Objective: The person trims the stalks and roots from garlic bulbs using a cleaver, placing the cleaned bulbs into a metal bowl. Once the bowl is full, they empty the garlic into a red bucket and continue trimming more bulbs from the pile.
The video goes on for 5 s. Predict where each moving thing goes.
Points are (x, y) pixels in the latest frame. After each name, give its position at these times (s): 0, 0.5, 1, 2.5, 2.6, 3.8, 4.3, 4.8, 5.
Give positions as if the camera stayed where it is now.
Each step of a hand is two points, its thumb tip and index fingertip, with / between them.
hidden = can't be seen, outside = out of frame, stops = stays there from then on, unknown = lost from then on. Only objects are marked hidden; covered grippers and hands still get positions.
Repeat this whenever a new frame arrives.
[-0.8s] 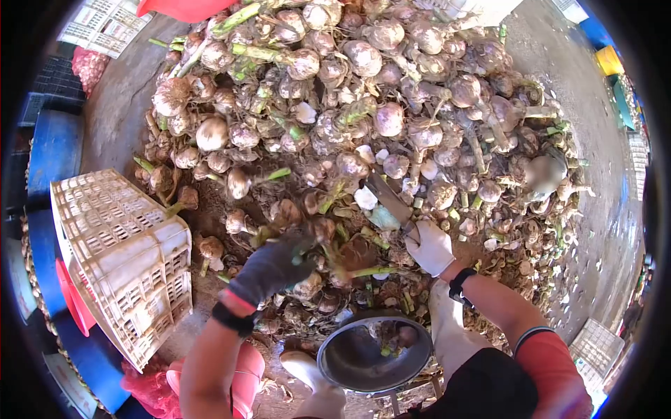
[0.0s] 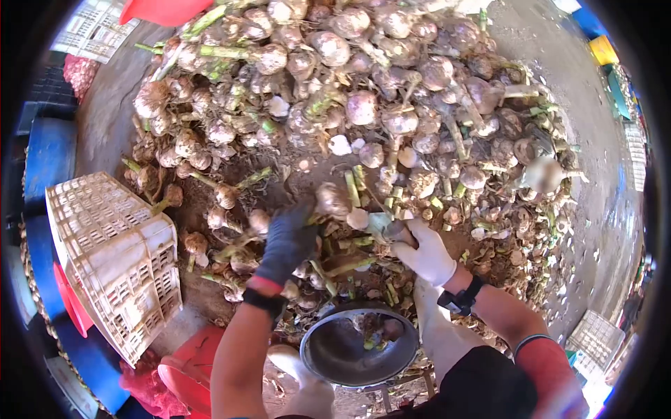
cleaver: (386, 218) (359, 248) (362, 306) (324, 331) (330, 310) (337, 290) (316, 332) (370, 273) (322, 334)
garlic bulb: (331, 199) (349, 257) (343, 263) (278, 290) (291, 306) (336, 346) stops
garlic bulb: hidden hidden (303, 238) (303, 238) (303, 238) (321, 290) (312, 302) (310, 348) (263, 310)
left hand: (319, 227)/(316, 208) (377, 290)/(370, 254) (354, 304)/(348, 276) (290, 325)/(280, 298) (309, 331)/(297, 306) (332, 312)/(322, 282) (321, 335)/(310, 314) (328, 370)/(311, 314) (266, 335)/(268, 301)
right hand: (395, 245)/(402, 233) (392, 282)/(404, 270) (402, 313)/(412, 294) (353, 347)/(360, 336) (357, 332)/(365, 323) (366, 303)/(378, 292) (354, 336)/(357, 322) (377, 284)/(385, 285) (353, 348)/(363, 341)

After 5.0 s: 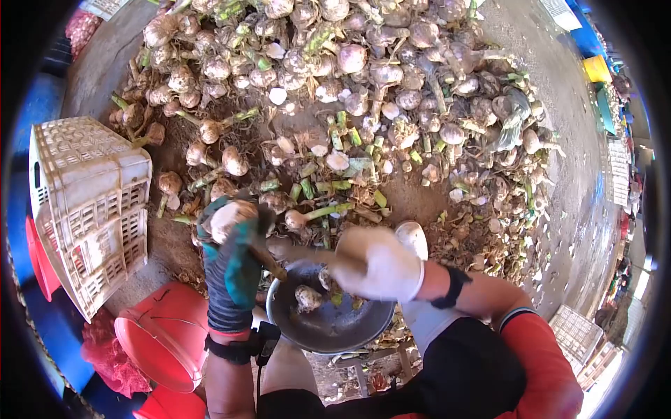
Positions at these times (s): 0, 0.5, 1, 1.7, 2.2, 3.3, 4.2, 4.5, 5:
cleaver: (299, 253) (304, 217) (314, 234) (341, 195) (302, 216) (293, 268) (305, 280) (283, 233) (349, 216)
garlic bulb: (235, 221) (282, 270) (319, 287) (355, 304) stops
garlic bulb: (223, 190) (223, 190) (223, 190) (224, 194) (252, 232) (288, 243) (290, 262) (315, 310) (350, 321)
left hand: (234, 252)/(241, 217) (291, 292)/(288, 244) (321, 311)/(302, 264) (232, 204)/(221, 180) (264, 234)/(255, 211) (297, 283)/(284, 249) (304, 290)/(303, 277) (339, 340)/(344, 304) (273, 234)/(254, 204)
right hand: (334, 270)/(345, 265) (334, 239)/(348, 237) (346, 246)/(356, 240) (360, 221)/(368, 220) (339, 227)/(350, 229) (336, 270)/(346, 259) (334, 271)/(340, 256) (342, 236)/(351, 229) (347, 221)/(360, 224)

